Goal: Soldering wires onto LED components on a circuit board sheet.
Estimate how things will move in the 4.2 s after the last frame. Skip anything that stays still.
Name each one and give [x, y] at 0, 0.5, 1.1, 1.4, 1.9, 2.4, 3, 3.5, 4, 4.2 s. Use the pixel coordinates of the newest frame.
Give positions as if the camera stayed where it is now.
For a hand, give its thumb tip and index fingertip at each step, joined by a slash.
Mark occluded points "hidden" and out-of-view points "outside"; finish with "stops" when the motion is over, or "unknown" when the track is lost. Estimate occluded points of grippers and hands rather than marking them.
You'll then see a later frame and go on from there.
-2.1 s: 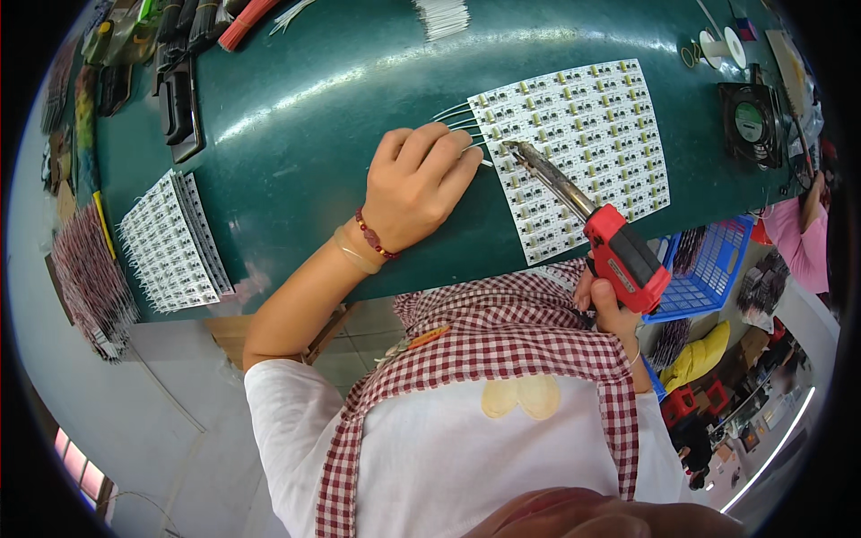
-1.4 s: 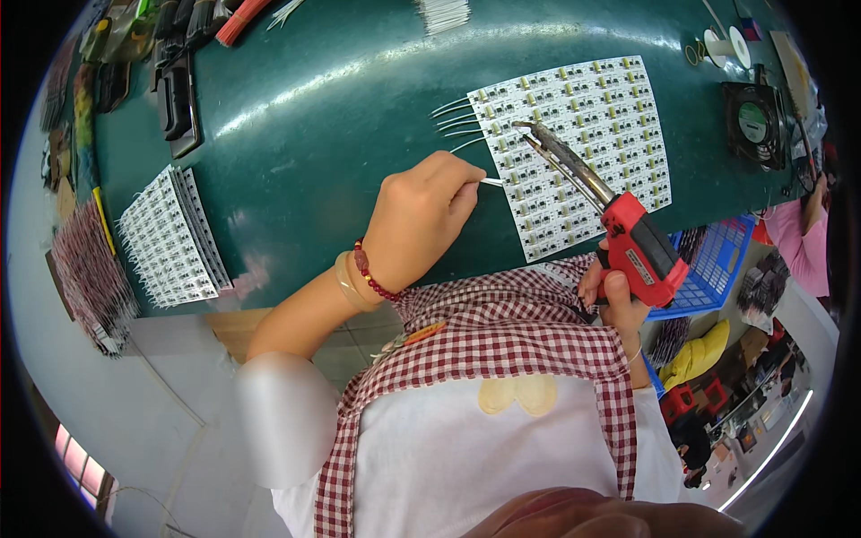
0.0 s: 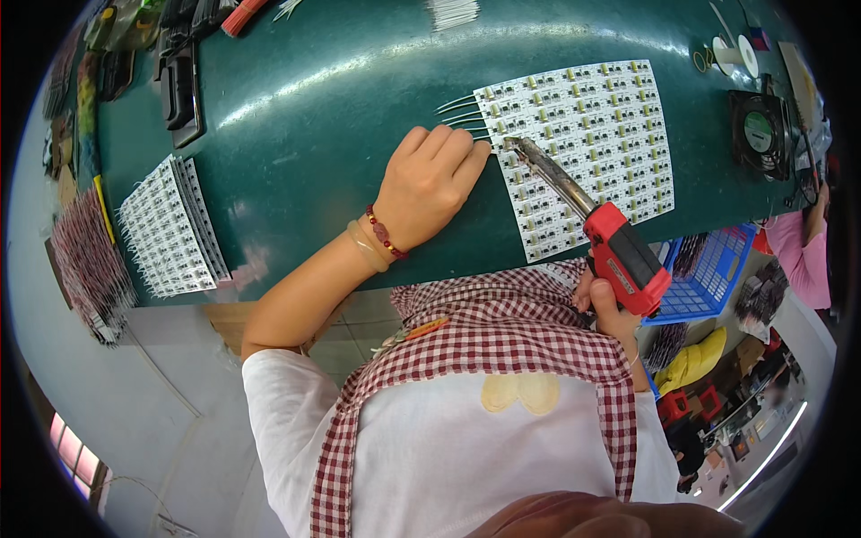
red and black soldering gun: [607, 229] [603, 235] [610, 235] [607, 240] [609, 242] [606, 249] [608, 249] [607, 247] [601, 248] [600, 247]
left hand: [467, 161]/[485, 146] [469, 169]/[487, 153] [472, 167]/[487, 152] [476, 172]/[489, 160] [479, 177]/[489, 160] [479, 183]/[493, 167] [479, 183]/[493, 164] [480, 178]/[488, 171] [482, 181]/[496, 169] [482, 181]/[498, 167]
right hand: [583, 282]/[581, 281] [589, 287]/[584, 267] [593, 285]/[590, 264] [593, 291]/[589, 269] [591, 293]/[584, 294] [592, 300]/[586, 310] [592, 298]/[586, 305] [590, 297]/[585, 302] [589, 298]/[582, 291] [585, 298]/[581, 287]

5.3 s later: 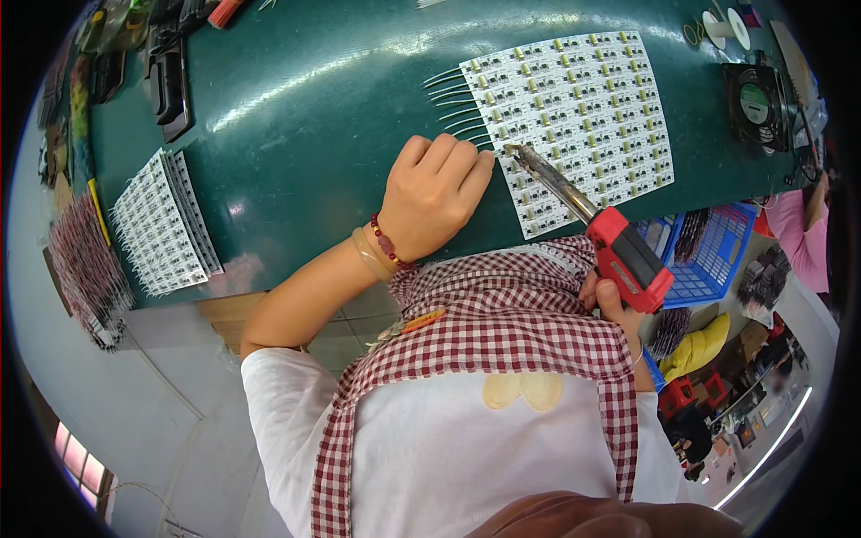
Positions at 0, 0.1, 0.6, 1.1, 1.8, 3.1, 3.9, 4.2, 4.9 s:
red and black soldering gun: [608, 231] [606, 233] [608, 235] [605, 241] [612, 246] [616, 251] [597, 254] [605, 256] [616, 256]
left hand: [475, 168]/[487, 156] [474, 170]/[487, 156] [474, 168]/[486, 156] [476, 170]/[487, 160] [475, 171]/[488, 163] [479, 178]/[489, 172] stops
right hand: [594, 282]/[588, 283] [594, 283]/[588, 282] [590, 289]/[591, 260] [593, 290]/[590, 276] [591, 295]/[588, 290] [591, 298]/[593, 287] [576, 303]/[580, 289] [580, 302]/[586, 292] [595, 302]/[593, 301]

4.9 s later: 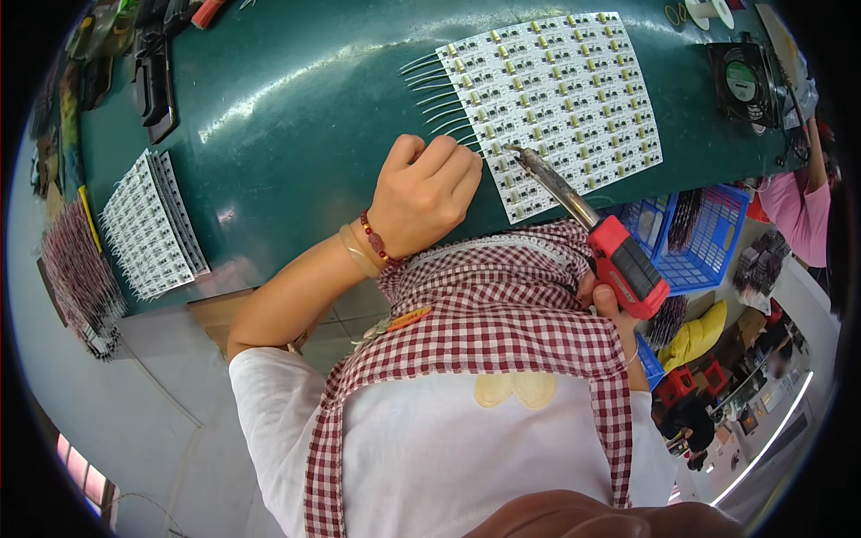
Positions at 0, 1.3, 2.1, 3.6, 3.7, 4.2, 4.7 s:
red and black soldering gun: [608, 239] outside [668, 485] [727, 296] [728, 293] [733, 270] [684, 133]
small bunch of short white wires: hidden hidden hidden outside outside outside [591, 188]
left hand: [461, 169]/[473, 161] outside outside outside outside outside [579, 180]/[565, 182]
right hand: [588, 288]/[586, 287] outside [682, 473]/[682, 462] [714, 286]/[694, 281] [715, 284]/[694, 280] [718, 267]/[698, 261] [633, 194]/[623, 179]

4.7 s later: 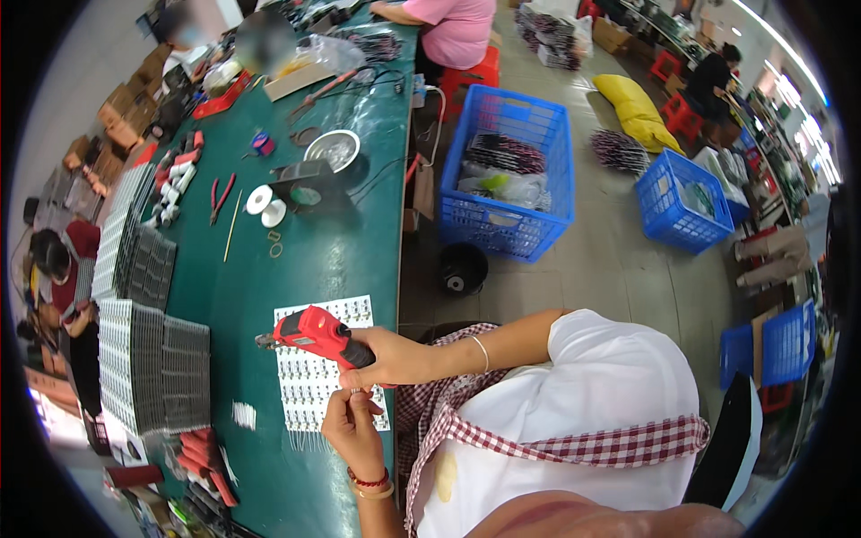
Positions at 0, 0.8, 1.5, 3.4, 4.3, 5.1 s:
red and black soldering gun: [309, 331] [330, 371] [358, 356] [419, 352] [429, 347] [430, 349]
small bunch of short white wires: [355, 391] [376, 393] [392, 394] hidden hidden hidden
left hand: [358, 391]/[365, 395] [378, 401]/[385, 405] [393, 401]/[391, 399] [367, 442]/[355, 432] [372, 442]/[357, 431] [375, 442]/[360, 431]
right hand: [340, 383]/[347, 372] [367, 399]/[342, 370] [399, 395]/[387, 382] [461, 372]/[451, 366] [470, 367]/[461, 361] [468, 370]/[465, 365]

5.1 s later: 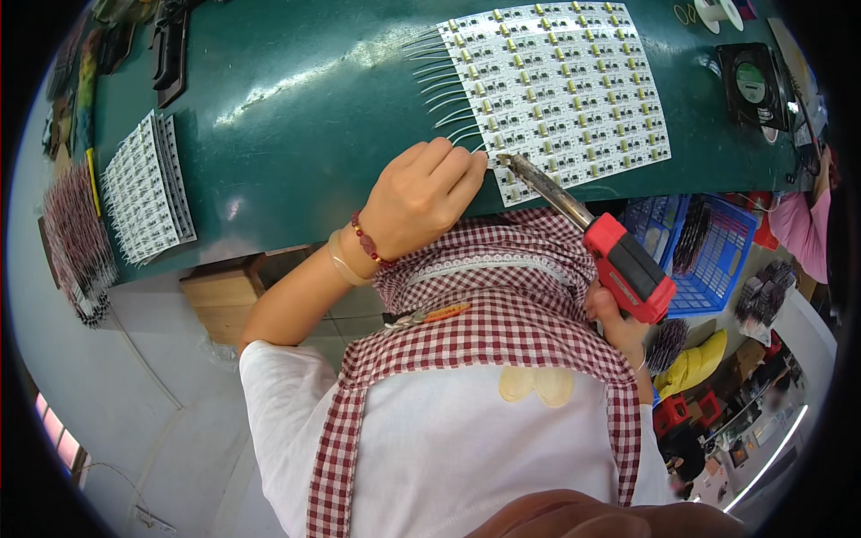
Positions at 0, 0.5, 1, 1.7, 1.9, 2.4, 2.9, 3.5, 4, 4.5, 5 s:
red and black soldering gun: [605, 238] [614, 240] [618, 234] [621, 235] [623, 237] [611, 243] [620, 247] [606, 245] [621, 249] [614, 250] [607, 252]
left hand: [465, 180]/[483, 156] [467, 179]/[485, 159] [466, 179]/[484, 159] [467, 181]/[483, 160] [465, 181]/[479, 161] [470, 187]/[489, 164] [469, 188]/[487, 165] [468, 191]/[488, 167] [468, 191]/[485, 170] [468, 194]/[482, 178] [468, 197]/[487, 180]
right hand: [587, 293]/[588, 285] [591, 298]/[593, 285] [594, 300]/[595, 285] [596, 300]/[599, 282] [607, 300]/[601, 284] [593, 303]/[592, 293] [596, 307]/[597, 295] [589, 302]/[591, 290] [600, 307]/[598, 300] unknown

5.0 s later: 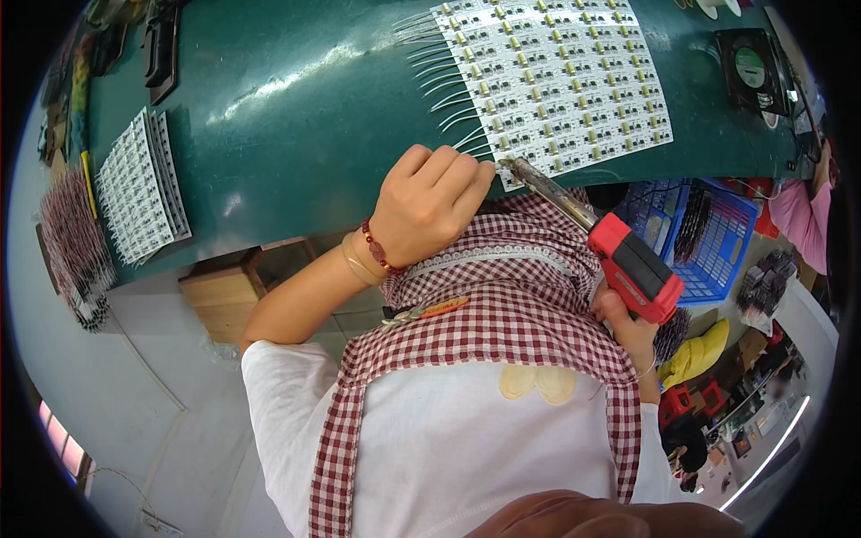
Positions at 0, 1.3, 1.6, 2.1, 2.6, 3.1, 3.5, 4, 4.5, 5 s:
red and black soldering gun: [609, 238] [624, 245] [619, 246] [624, 249] [614, 254] [616, 257] [617, 261] [622, 260] [613, 262] [628, 261]
left hand: [466, 184]/[486, 165] [470, 179]/[487, 169] [469, 182]/[489, 172] [470, 184]/[488, 171] [475, 195]/[494, 180] [471, 194]/[491, 181] [472, 197]/[494, 185] [479, 202]/[496, 186] stops
right hand: [599, 298]/[599, 275] [603, 303]/[605, 283] [601, 304]/[601, 287] [604, 307]/[606, 287] [598, 312]/[601, 294] [598, 311]/[599, 294] [599, 315]/[600, 297] [603, 314]/[604, 296] stops

